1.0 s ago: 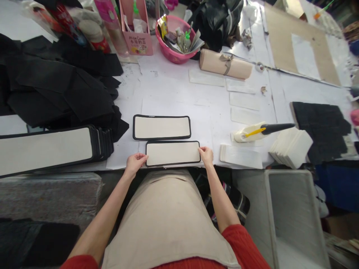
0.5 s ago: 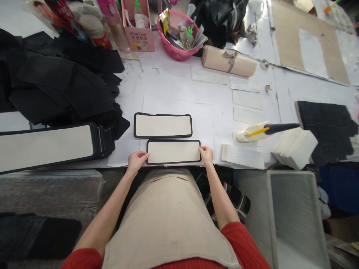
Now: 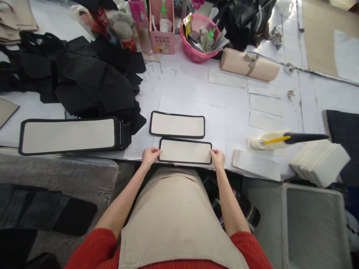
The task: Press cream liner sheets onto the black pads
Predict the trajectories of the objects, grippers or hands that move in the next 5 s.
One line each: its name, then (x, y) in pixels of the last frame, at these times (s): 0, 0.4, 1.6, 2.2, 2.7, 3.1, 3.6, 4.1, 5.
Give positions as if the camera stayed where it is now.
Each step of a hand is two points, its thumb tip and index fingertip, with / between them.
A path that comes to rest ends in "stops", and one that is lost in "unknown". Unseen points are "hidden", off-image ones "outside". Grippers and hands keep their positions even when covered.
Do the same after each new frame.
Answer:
left hand: (162, 151)/(160, 152) (162, 151)/(160, 152) (162, 151)/(159, 153) (172, 153)/(174, 148) (182, 156)/(185, 145) (175, 155)/(179, 144) (175, 154)/(179, 144) (166, 157)/(169, 147) (160, 154)/(160, 150)
right hand: (211, 151)/(210, 151) (211, 152)/(210, 151) (211, 152)/(210, 151) (199, 151)/(199, 145) (184, 152)/(186, 142) (196, 153)/(202, 142) (196, 153)/(201, 142) (182, 168)/(182, 155) (211, 158)/(213, 154)

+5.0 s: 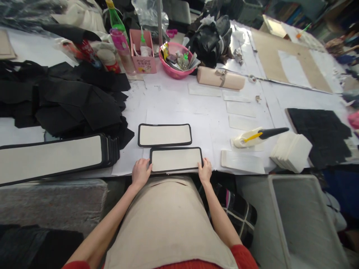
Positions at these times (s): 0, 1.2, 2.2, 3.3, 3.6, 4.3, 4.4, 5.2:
cream liner sheet: (176, 159) (165, 134) stops
black pad: (176, 159) (165, 134) stops
cream liner sheet: (205, 90) (205, 90) (205, 90) (208, 90) (211, 88) (230, 102) (234, 110) (215, 167)
left hand: (151, 164)/(151, 160) (140, 135)/(137, 135) (178, 143)/(173, 130) (175, 144)/(179, 133) (175, 143)/(178, 133) (182, 144)/(184, 134) (184, 145)/(187, 136) (183, 154)/(184, 155)
right hand: (201, 162)/(203, 157) (192, 136)/(192, 133) (180, 147)/(180, 137) (193, 88)/(192, 89) (193, 87)/(192, 89) (248, 106)/(247, 106) (251, 115)/(251, 115) (238, 168)/(242, 171)

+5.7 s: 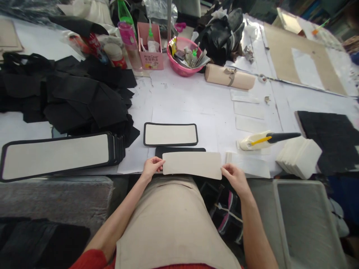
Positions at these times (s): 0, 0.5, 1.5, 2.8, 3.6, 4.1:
cream liner sheet: (192, 164) (181, 160) stops
left hand: (167, 160)/(163, 162) (156, 157)/(152, 158) (158, 156)/(155, 157) (158, 155)/(155, 157) (158, 155)/(155, 157) (176, 161)/(178, 152)
right hand: (221, 168)/(222, 170) (207, 163)/(205, 164) (206, 161)/(205, 162) (206, 161)/(204, 162) (206, 160)/(205, 161) (184, 158)/(185, 149)

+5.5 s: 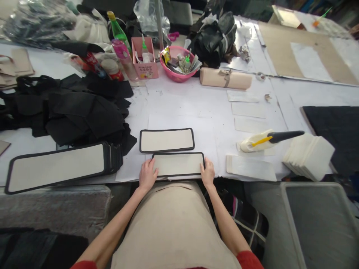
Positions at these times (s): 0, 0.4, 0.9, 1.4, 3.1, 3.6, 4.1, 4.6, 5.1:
cream liner sheet: (178, 164) (176, 166) (167, 137) (168, 138) (169, 135) (39, 162) (44, 166) stops
black pad: (178, 164) (176, 166) (167, 137) (168, 138) (168, 135) (28, 164) (41, 169) hidden hidden
stack of cream-lined black pads: (167, 140) (167, 140) (167, 140) (168, 138) (167, 136) (26, 169) (41, 172) hidden hidden
left hand: (157, 166)/(156, 157) (153, 165)/(150, 163) (143, 137)/(139, 134) (147, 138)/(141, 131) (135, 130)/(131, 127) outside unknown
right hand: (201, 163)/(204, 156) (202, 164)/(206, 158) (192, 135)/(195, 131) (193, 135)/(195, 130) (186, 129)/(189, 131) (87, 143)/(100, 139) (96, 154)/(109, 142) (181, 198)/(183, 196) outside/(209, 263)

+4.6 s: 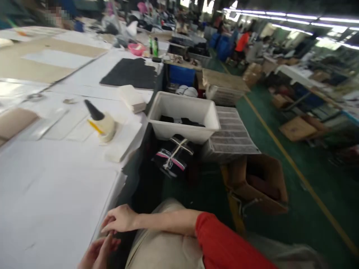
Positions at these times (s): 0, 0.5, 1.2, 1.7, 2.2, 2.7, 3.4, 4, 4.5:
stack of black pads with brown backs: hidden (194, 168) (194, 168) (193, 169) (194, 168) (202, 173) (191, 185) (95, 228) (67, 233)
right hand: (101, 233)/(101, 229) (194, 187)/(191, 186) (197, 175)/(200, 176) (194, 175)/(199, 176) (193, 171)/(195, 172) (206, 172)/(205, 172) (200, 184)/(195, 171) (107, 204)/(89, 225) (85, 211)/(64, 232)

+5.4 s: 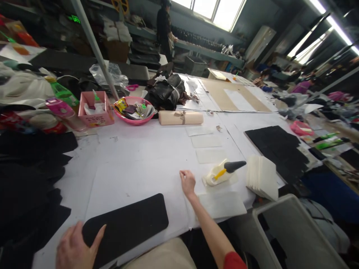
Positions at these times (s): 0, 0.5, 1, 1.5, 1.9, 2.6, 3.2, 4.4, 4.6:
cream liner sheet: (200, 131) (200, 131) (202, 131) (199, 124) (180, 148) (149, 217) (129, 228) stops
right hand: (181, 173)/(179, 174) (189, 135)/(188, 137) (189, 131)/(188, 132) (195, 122)/(196, 122) (185, 155)/(185, 156) (147, 236)/(157, 232) (162, 215)/(165, 217) (165, 212)/(165, 213) (166, 212)/(165, 213)

